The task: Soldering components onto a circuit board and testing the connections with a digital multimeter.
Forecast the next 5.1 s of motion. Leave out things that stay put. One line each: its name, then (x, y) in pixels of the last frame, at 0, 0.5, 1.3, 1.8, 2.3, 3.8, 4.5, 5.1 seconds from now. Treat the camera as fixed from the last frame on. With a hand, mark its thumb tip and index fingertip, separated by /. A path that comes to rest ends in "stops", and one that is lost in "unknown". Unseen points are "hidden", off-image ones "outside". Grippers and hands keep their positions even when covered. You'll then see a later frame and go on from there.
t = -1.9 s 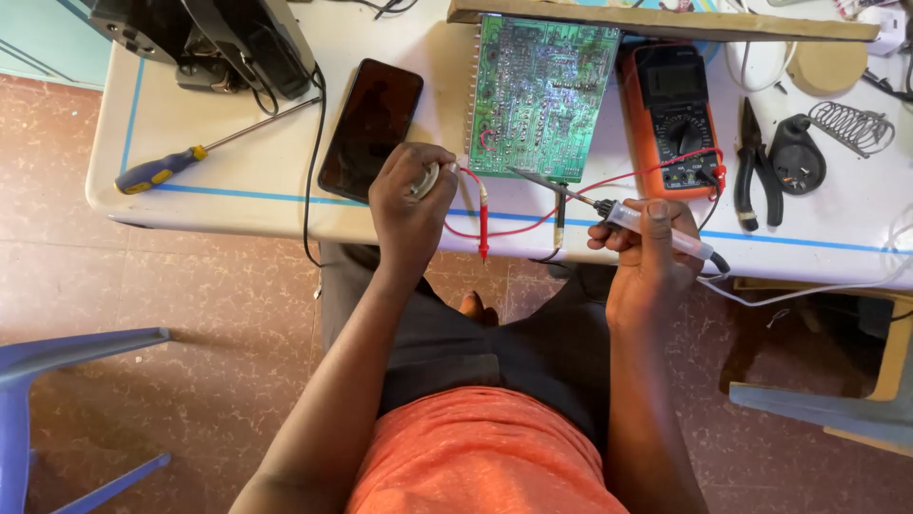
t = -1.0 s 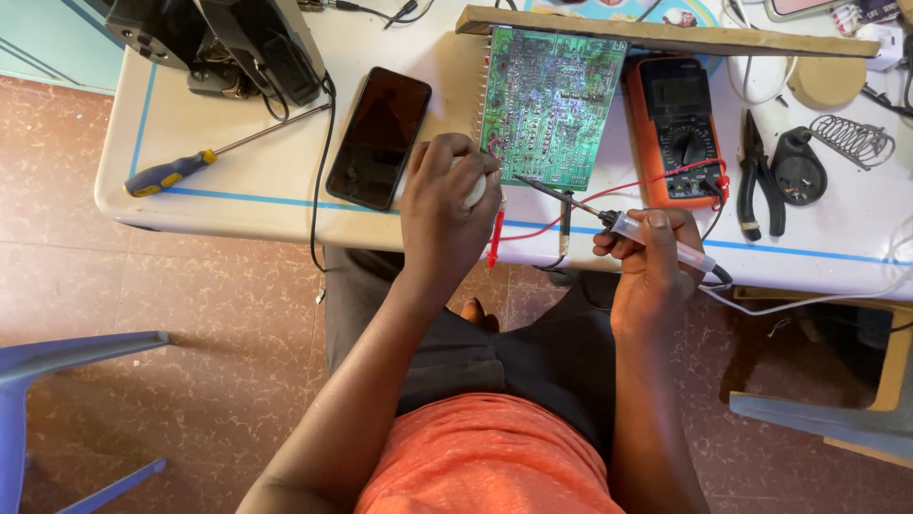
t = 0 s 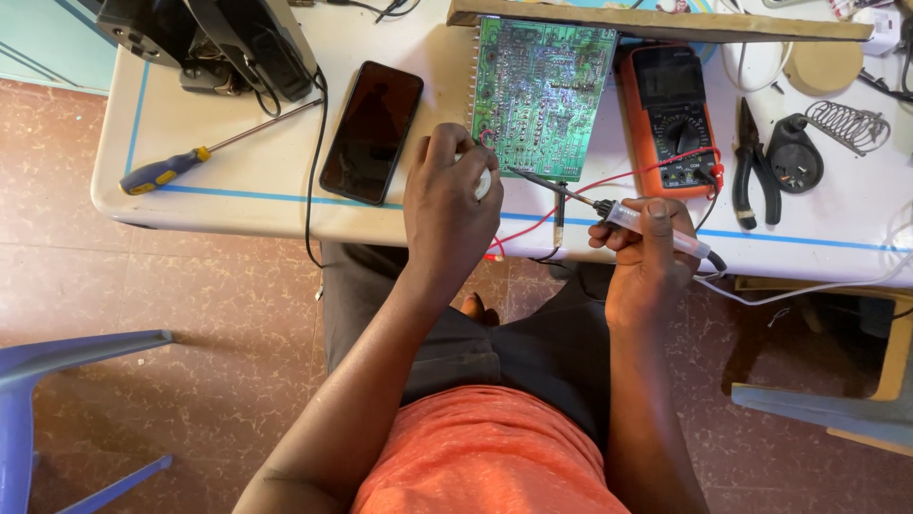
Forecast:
soldering iron with clear handle: (623, 216) (621, 216) (623, 217) (622, 218) (623, 217) (622, 215) (621, 211) (648, 214)
small solder wire spool: (481, 183) (483, 181) (424, 178) (430, 188) stops
left hand: (490, 172)/(489, 169) (490, 170)/(491, 170) (448, 171)/(450, 166) (454, 175)/(451, 172) stops
right hand: (657, 207)/(629, 205) (653, 208)/(625, 203) (661, 209)/(631, 205) (657, 209)/(630, 205) (656, 207)/(632, 204) (651, 205)/(628, 201) (651, 204)/(626, 198) (687, 207)/(658, 200)

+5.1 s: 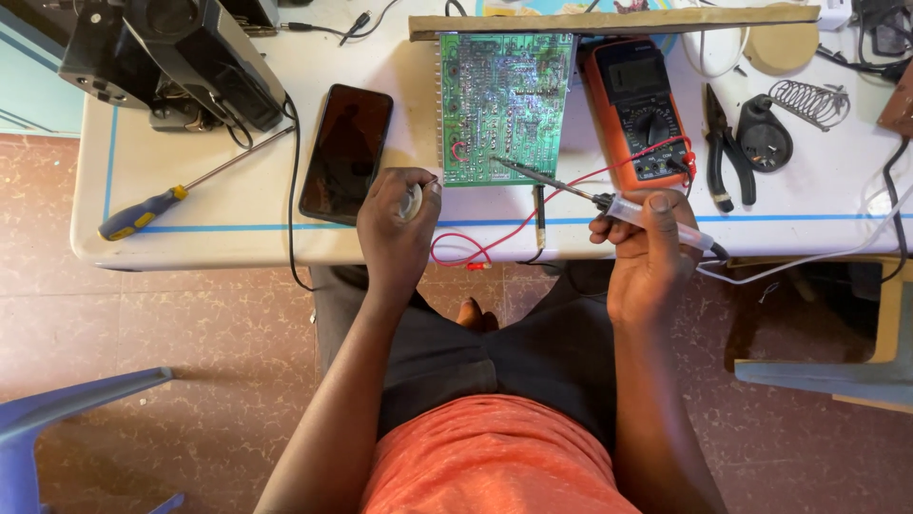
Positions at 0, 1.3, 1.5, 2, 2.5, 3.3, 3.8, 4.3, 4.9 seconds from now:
soldering iron with clear handle: (623, 210) (622, 215) (621, 216) (622, 218) (620, 219) (645, 217) stops
small solder wire spool: (409, 203) (404, 175) stops
left hand: (432, 189)/(431, 187) (426, 159)/(428, 152) stops
right hand: (659, 201)/(631, 196) (655, 200)/(629, 199) (655, 205)/(632, 203) (654, 208)/(632, 203) (652, 208)/(629, 205) (680, 205)/(656, 205) (674, 206)/(651, 205) stops

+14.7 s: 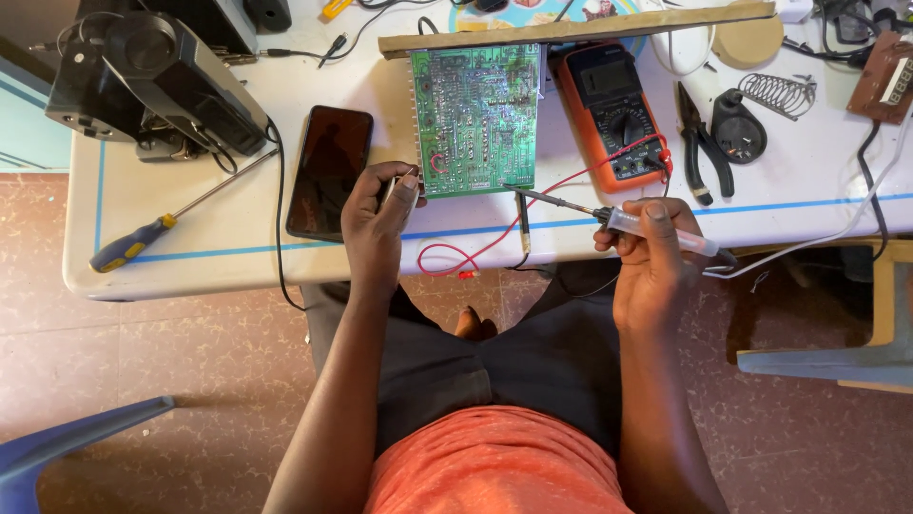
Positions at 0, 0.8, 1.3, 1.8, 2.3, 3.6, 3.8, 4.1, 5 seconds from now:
soldering iron with clear handle: (623, 221) (889, 171) (825, 130) stops
small solder wire spool: (389, 190) (391, 201) (392, 198) (387, 199) (392, 196) (402, 212) (399, 205) stops
red multimeter probe: (468, 274) (468, 274) (468, 274) (468, 274) (468, 274) (515, 300) (510, 305) (503, 313) (481, 336)
black multimeter probe: (524, 223) (524, 223) (524, 223) (524, 223) (524, 223) (597, 232) (575, 257) (576, 265) (506, 309)
left hand: (410, 178)/(410, 170) (415, 185)/(419, 180) (417, 184)/(422, 179) (413, 181)/(412, 173) (413, 178)/(414, 169) (406, 226)/(407, 194) (484, 302)/(493, 277) (514, 294)/(522, 288) (463, 312)/(477, 260)
right hand: (654, 209)/(630, 208) outside (797, 157)/(837, 127) (759, 162)/(760, 153) (697, 206)/(687, 188) (595, 239)/(589, 229) (571, 265)/(568, 252) (575, 275)/(565, 257) (471, 321)/(461, 343)

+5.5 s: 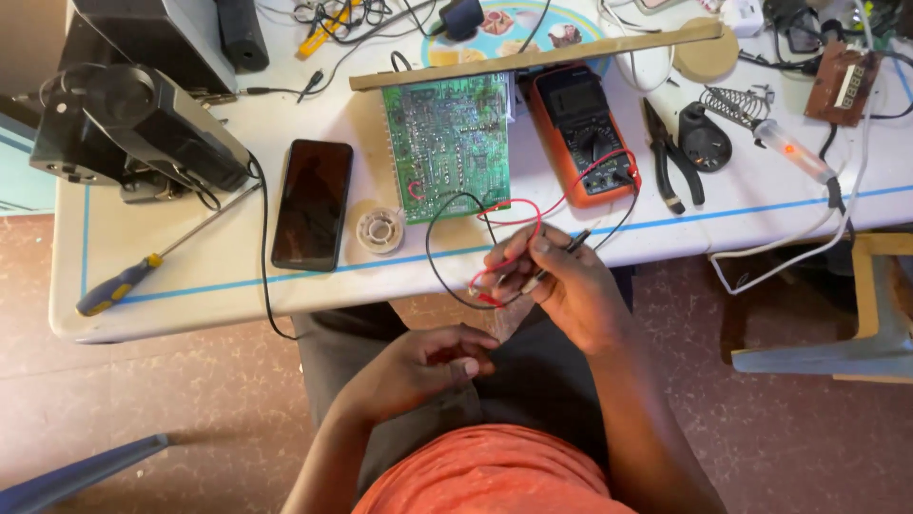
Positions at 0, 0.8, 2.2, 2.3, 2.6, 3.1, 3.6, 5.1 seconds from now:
red multimeter probe: (489, 297) (384, 339) (411, 259) (407, 258) (414, 254) (426, 245) stops
black multimeter probe: (558, 258) (603, 252) (505, 234) (506, 230) (511, 227) (512, 219) (514, 215) (513, 208)
left hand: (480, 368)/(496, 349) (381, 341)/(393, 332) (434, 232)/(432, 221) (432, 231)/(430, 220) (442, 229)/(439, 215) (456, 224)/(451, 212) stops
right hand: (535, 241)/(508, 254) (577, 244)/(554, 245) (487, 229)/(491, 217) (487, 225)/(492, 215) (489, 219)/(493, 212) (502, 211)/(496, 205) (503, 205)/(500, 202) (505, 199)/(501, 195)

